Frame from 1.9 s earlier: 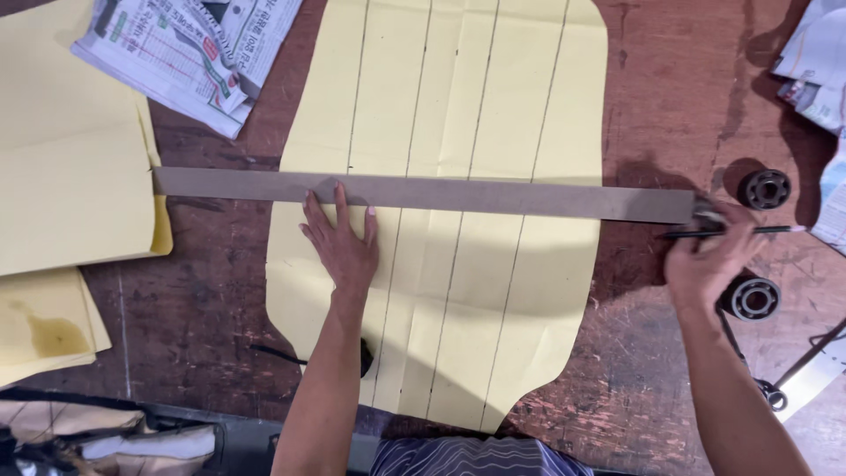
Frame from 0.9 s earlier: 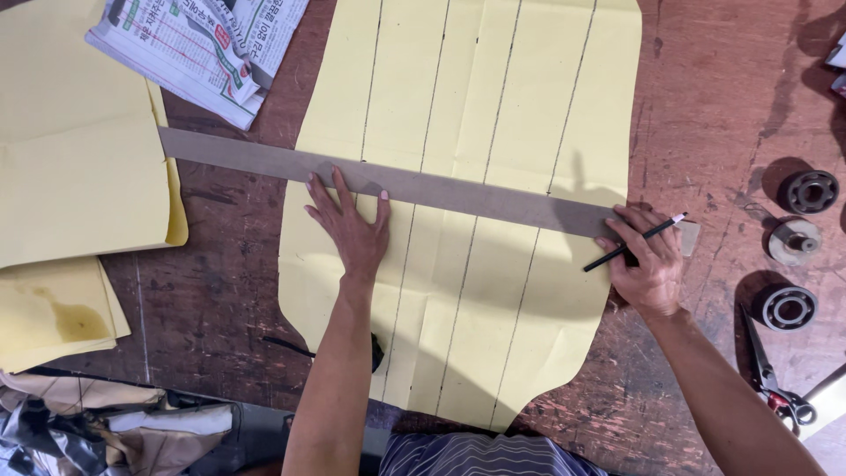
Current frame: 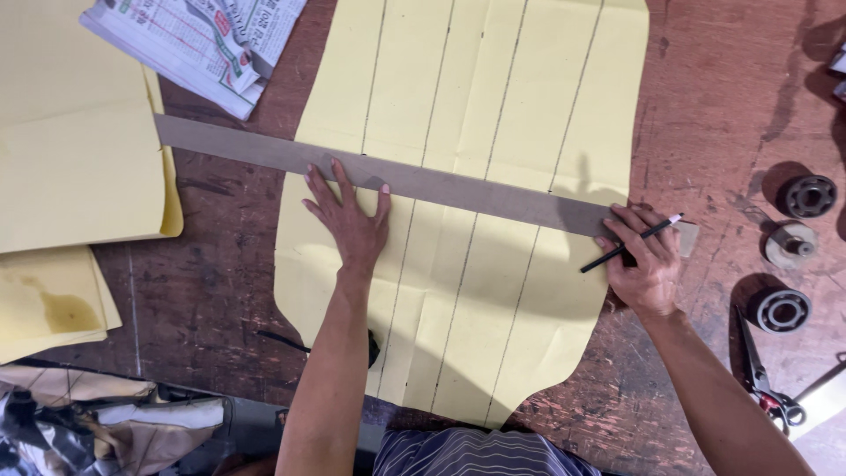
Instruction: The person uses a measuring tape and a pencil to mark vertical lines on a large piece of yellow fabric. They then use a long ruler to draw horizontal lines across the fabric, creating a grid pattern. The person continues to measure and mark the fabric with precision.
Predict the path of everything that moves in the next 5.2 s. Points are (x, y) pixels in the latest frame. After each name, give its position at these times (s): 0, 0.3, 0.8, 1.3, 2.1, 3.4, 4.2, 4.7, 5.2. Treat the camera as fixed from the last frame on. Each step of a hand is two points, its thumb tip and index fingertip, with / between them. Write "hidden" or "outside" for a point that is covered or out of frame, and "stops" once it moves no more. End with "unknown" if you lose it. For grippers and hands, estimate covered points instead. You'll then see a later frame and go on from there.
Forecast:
black pencil with white tip: (632, 243) (628, 241) (629, 240) (631, 238) (632, 237) (638, 188) (393, 147) (454, 165) (563, 171)
left hand: (388, 189)/(333, 160) (400, 193)/(328, 160) (401, 192)/(329, 158) (403, 192)/(331, 159) (405, 192)/(332, 160) (418, 204)/(328, 173) (421, 201)/(326, 169) (424, 206)/(330, 175) (433, 192)/(341, 160)
right hand: (603, 238)/(610, 222) (600, 237)/(607, 219) (599, 236)/(608, 220) (602, 235)/(610, 218) (603, 235)/(610, 218) (617, 172)/(600, 155) (380, 153)/(371, 150) (440, 175)/(437, 171) (563, 184)/(567, 179)

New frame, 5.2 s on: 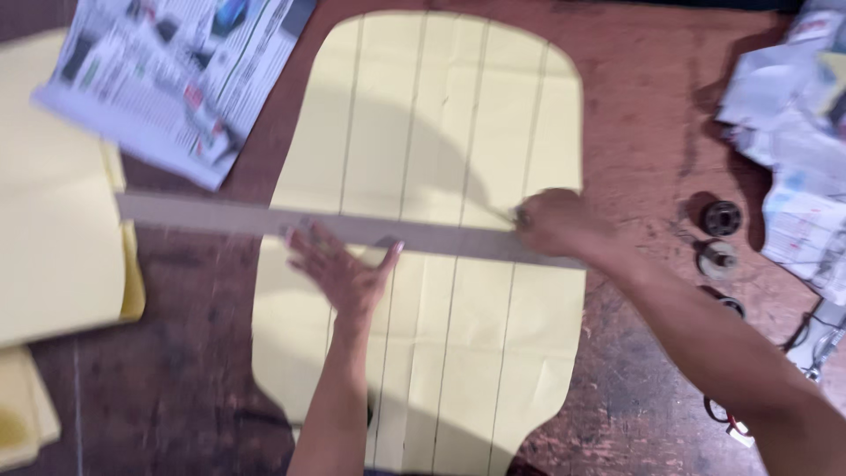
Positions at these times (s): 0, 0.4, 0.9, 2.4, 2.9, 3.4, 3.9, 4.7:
long gray-brown ruler: (393, 235) (429, 207) (443, 204) (669, 337) stops
black pencil with white tip: (518, 217) (278, 165) (586, 180) (663, 349) (683, 289) (595, 290) (549, 138) hidden
black tape measure with strap: (372, 393) (372, 393) (372, 393) (372, 393) (690, 368) (704, 323) (704, 323) (656, 292)
yellow pattern piece with lines: (426, 258) (426, 258) (426, 258) (426, 258) (426, 258) (437, 219) (397, 276) (393, 268)
left hand: (401, 247)/(310, 221) (414, 227)/(331, 195) (408, 185)/(318, 159) (498, 283)/(445, 260) (438, 320)/(376, 296) (425, 317)/(395, 296) (307, 344)/(288, 304) (340, 299)/(307, 240)
right hand: (520, 227)/(522, 225) (308, 184)/(309, 173) (549, 209)/(566, 177) (615, 355)/(646, 336) (623, 302)/(657, 277) (556, 304)/(577, 278) (525, 185)/(524, 159) (652, 246)/(669, 235)

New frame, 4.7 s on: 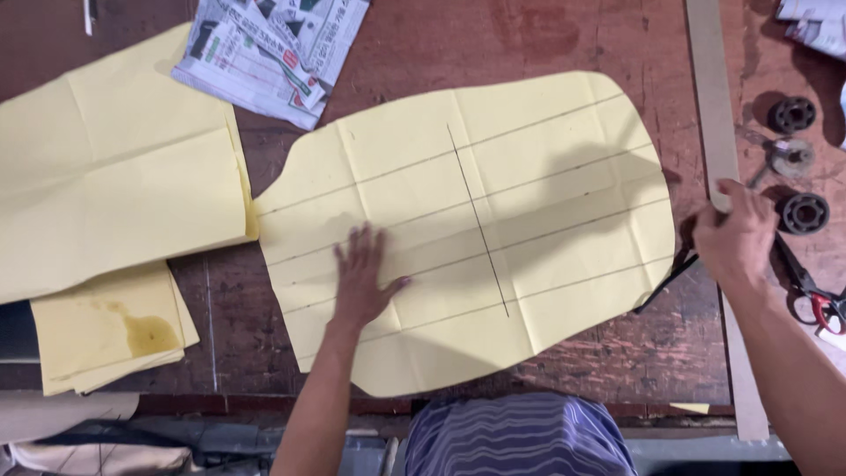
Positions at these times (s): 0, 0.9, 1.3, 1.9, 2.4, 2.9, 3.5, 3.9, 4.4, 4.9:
black pencil with white tip: hidden hidden (547, 261) (484, 336) (586, 221) (562, 212) (529, 235) (533, 230) (538, 227) (512, 201)
black tape measure with strap: (707, 235) (750, 242) (508, 311) (469, 378) (319, 383) (276, 401) (292, 378) (289, 373) (289, 370) (260, 321)
yellow pattern piece with lines: (456, 231) (469, 218) stops
left hand: (409, 282)/(379, 231) (451, 287)/(424, 228) (484, 270)/(494, 263) (470, 381)/(462, 354) (336, 377)/(328, 366) (294, 387)/(291, 378) (312, 360)/(308, 353) (312, 354)/(310, 347) (313, 350)/(312, 343) (288, 308)/(286, 304)
right hand: (699, 205)/(713, 191) (720, 246)/(775, 215) (523, 329)/(534, 268) (475, 377)/(469, 350) (558, 255)/(557, 243) (537, 245)/(538, 222) (527, 269)/(523, 261) (532, 265)/(527, 255) (537, 264)/(535, 257) (508, 228)/(500, 219)

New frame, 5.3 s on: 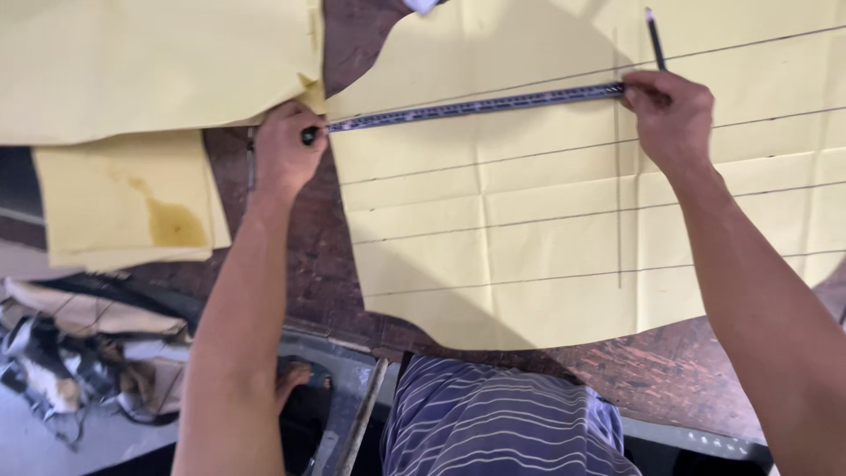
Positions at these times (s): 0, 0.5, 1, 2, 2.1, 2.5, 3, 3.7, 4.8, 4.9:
black pencil with white tip: (658, 53) outside outside (739, 123) (735, 142) (694, 255) (703, 248) (702, 247) (669, 239) (666, 240)
black tape measure with strap: (308, 135) (290, 110) (292, 111) (292, 133) (295, 171) (357, 302) (354, 297) (350, 293) (355, 305) (357, 303)
left hand: (323, 133)/(321, 126) (308, 110)/(304, 102) (311, 112)/(309, 104) (310, 140)/(308, 133) (316, 169)/(312, 163) (364, 289)/(363, 280) (364, 285)/(362, 277) (362, 282)/(361, 276) (364, 289)/(361, 281) (366, 289)/(363, 281)
right hand: (630, 94)/(624, 77) (626, 34)/(621, 23) (628, 31)/(625, 16) (718, 122)/(713, 100) (700, 155)/(703, 131) (646, 278)/(651, 253) (648, 271)/(653, 252) (649, 268)/(655, 252) (620, 263)/(628, 242) (620, 263)/(626, 243)

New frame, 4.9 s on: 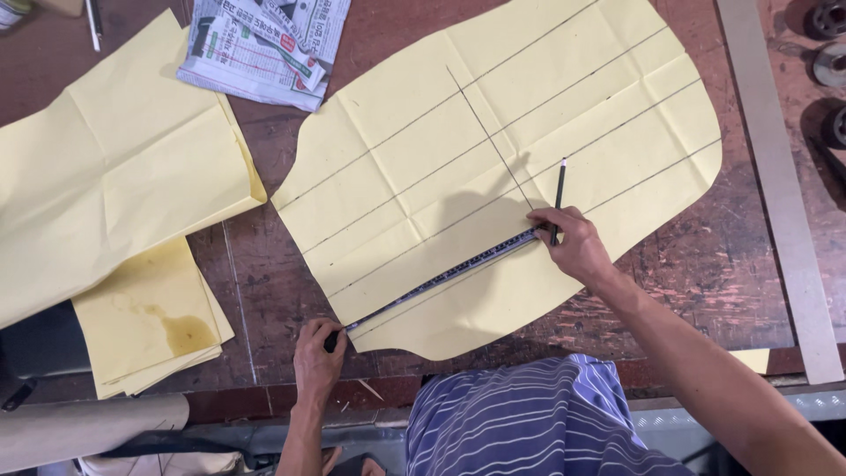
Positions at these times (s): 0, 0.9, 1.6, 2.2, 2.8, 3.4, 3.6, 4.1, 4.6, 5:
black pencil with white tip: (559, 200) (546, 76) (556, 88) (552, 117) (549, 122) (534, 113) (529, 113) (523, 118) stops
black tape measure with strap: (330, 340) (417, 161) (420, 143) (419, 155) (417, 158) stops
left hand: (343, 333)/(338, 326) (425, 154)/(423, 152) (430, 139)/(426, 137) (426, 149)/(422, 148) (426, 154)/(422, 152) stops
right hand: (537, 232)/(532, 214) (527, 93)/(523, 79) (562, 76)/(544, 80) (534, 120)/(539, 114) (540, 115)/(528, 114) (515, 109)/(508, 107) (512, 109)/(504, 107) (505, 119)/(498, 114) stops

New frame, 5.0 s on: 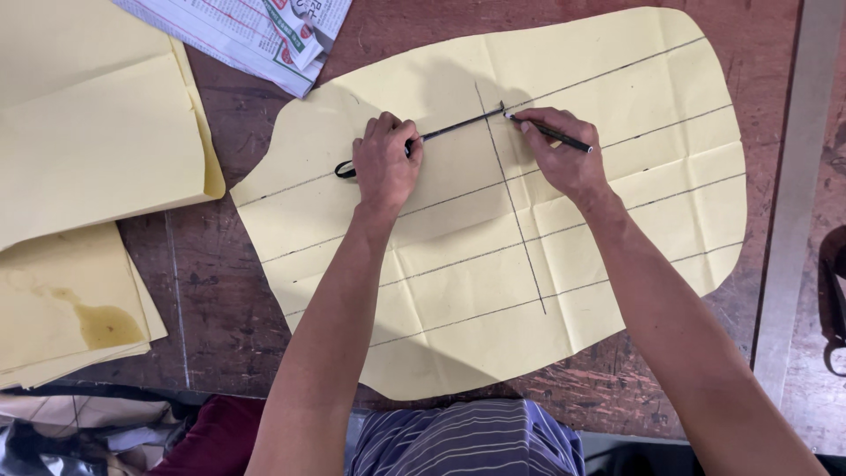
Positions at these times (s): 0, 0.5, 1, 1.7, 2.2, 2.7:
black pencil with white tip: (549, 132) (548, 132) (549, 127) (551, 131) (585, 147) (616, 293)
black tape measure with strap: (406, 148) (405, 147) (404, 148) (404, 149) (408, 172) (459, 304)
left hand: (416, 142)/(412, 141) (415, 145)/(411, 143) (414, 144)/(410, 142) (415, 145)/(410, 144) (424, 165)/(418, 167) (472, 294)/(466, 296)
right hand: (524, 125)/(518, 113) (524, 125)/(517, 115) (523, 122)/(516, 113) (524, 123)/(518, 117) (564, 138)/(557, 125) (607, 282)/(604, 257)

